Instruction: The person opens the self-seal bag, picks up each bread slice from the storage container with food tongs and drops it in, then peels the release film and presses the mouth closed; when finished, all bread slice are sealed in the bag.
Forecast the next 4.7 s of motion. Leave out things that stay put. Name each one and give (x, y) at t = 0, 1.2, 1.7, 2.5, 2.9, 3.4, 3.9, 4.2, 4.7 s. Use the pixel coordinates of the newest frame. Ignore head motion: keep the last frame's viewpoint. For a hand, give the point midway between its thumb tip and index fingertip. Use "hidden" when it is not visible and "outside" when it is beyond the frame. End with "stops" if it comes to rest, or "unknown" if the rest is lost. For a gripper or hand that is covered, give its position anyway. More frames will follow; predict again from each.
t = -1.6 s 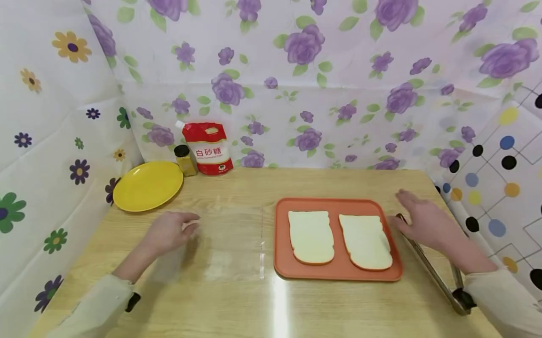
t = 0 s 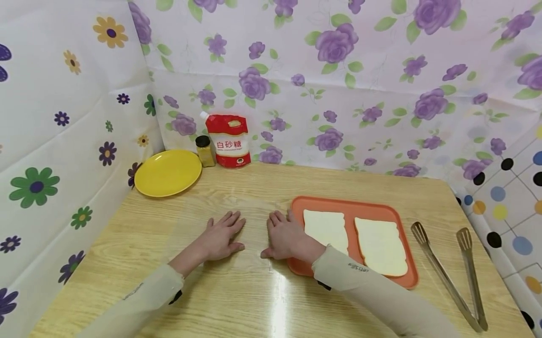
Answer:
left hand: (243, 230) (239, 225) (237, 223) (231, 223) (231, 221) (226, 219) (229, 217) stops

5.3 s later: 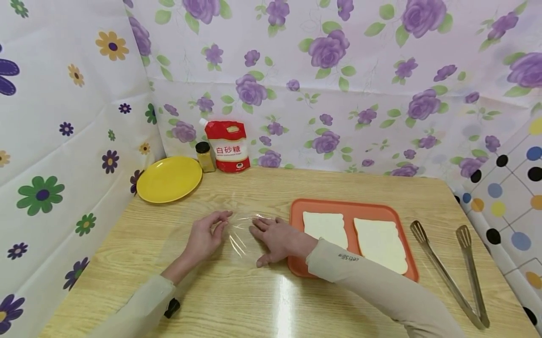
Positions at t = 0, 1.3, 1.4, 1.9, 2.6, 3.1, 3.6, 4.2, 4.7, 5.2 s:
metal food tongs: (454, 272) (454, 272) (454, 272) (456, 267) (442, 268) (407, 287) (403, 289) (397, 284) stops

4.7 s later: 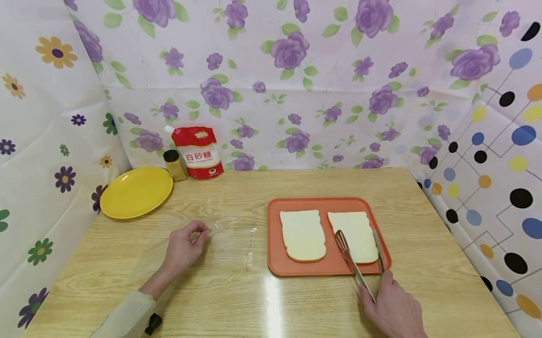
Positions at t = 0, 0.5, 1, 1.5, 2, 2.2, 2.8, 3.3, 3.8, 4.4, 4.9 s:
metal food tongs: (371, 274) (372, 274) (372, 276) (373, 281) (374, 281) (373, 280) (372, 280) (372, 277) (375, 258) (343, 252) (312, 251)
white bread slice: (354, 237) (354, 236) (356, 240) (357, 242) (355, 240) (356, 239) (356, 240) (356, 228) (343, 211) (300, 221) (276, 239)
right hand: (367, 284) (367, 285) (368, 286) (370, 295) (370, 293) (370, 285) (370, 292) (370, 286) (372, 267) (347, 256) (318, 251)

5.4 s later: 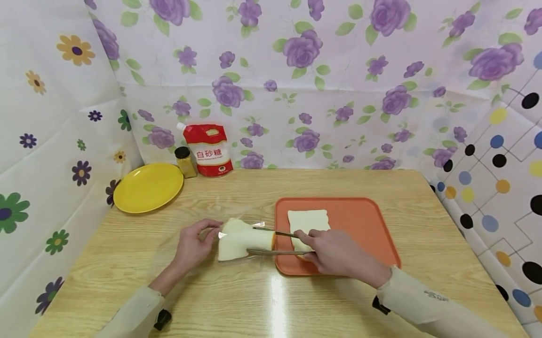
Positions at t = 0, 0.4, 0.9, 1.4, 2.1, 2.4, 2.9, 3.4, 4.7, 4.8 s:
metal food tongs: (286, 243) (273, 241) (270, 240) (266, 241) (257, 244) (253, 246) (251, 240) (248, 238) (255, 230) (259, 228)
white bread slice: (245, 240) (231, 240) (228, 240) (226, 237) (216, 243) (212, 246) (208, 238) (204, 238) stops
right hand: (296, 244) (284, 241) (282, 241) (277, 241) (266, 242) (262, 243) (258, 238) (255, 238) (260, 229) (266, 229)

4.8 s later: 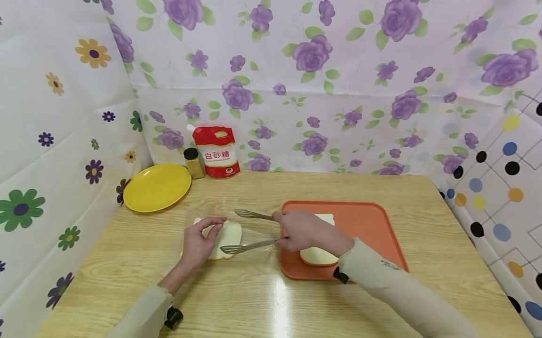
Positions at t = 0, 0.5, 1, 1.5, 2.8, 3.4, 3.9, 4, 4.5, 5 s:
metal food tongs: (266, 230) (314, 243) (345, 278) (335, 289) (328, 280) (334, 274) (341, 272) (343, 270) (344, 263) (342, 257)
white bread slice: (318, 238) (318, 238) (318, 238) (318, 238) (317, 239) (315, 228) (313, 226) (309, 227) (303, 222) (296, 224)
right hand: (272, 231) (321, 253) (345, 287) (336, 293) (327, 291) (336, 289) (347, 285) (349, 281) (348, 268) (345, 263)

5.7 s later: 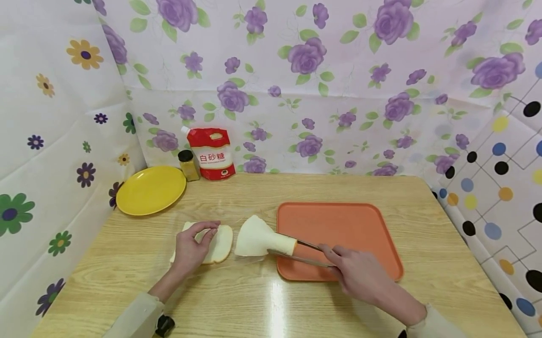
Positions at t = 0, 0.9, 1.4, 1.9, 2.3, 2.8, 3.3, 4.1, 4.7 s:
metal food tongs: (312, 254) (271, 245) (264, 242) (255, 242) (251, 241) (248, 240) (248, 239) (252, 241) (259, 244)
white bread slice: (263, 238) (225, 240) (219, 239) (209, 239) (207, 237) (203, 236) (203, 236) (207, 237) (209, 238)
right hand: (319, 256) (280, 243) (272, 241) (263, 242) (257, 242) (254, 241) (254, 241) (255, 243) (263, 243)

